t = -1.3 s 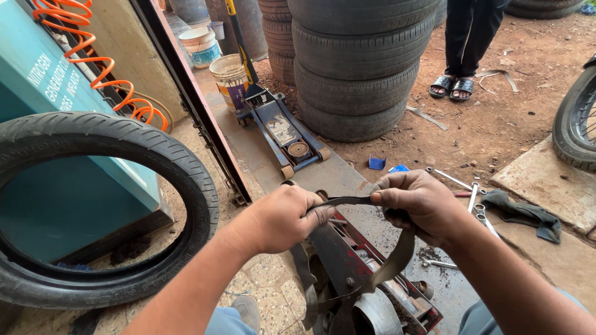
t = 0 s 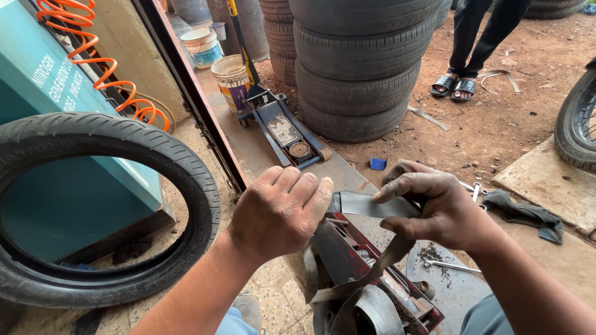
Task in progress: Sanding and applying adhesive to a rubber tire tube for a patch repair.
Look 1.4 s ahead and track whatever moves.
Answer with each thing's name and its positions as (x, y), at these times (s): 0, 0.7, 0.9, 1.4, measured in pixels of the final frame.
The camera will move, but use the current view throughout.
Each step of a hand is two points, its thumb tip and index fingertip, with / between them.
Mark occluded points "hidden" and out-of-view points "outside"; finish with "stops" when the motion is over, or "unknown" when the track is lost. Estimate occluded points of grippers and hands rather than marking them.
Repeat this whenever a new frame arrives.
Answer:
black rubber tube strip: (363, 205) (356, 205) (355, 207) (356, 218)
left hand: (320, 202)/(325, 180) (340, 223)/(324, 222) (342, 224)/(324, 231) (342, 216)/(340, 215)
right hand: (391, 234)/(378, 203) (382, 201)/(377, 203) (382, 201)/(377, 207) (365, 215)/(352, 212)

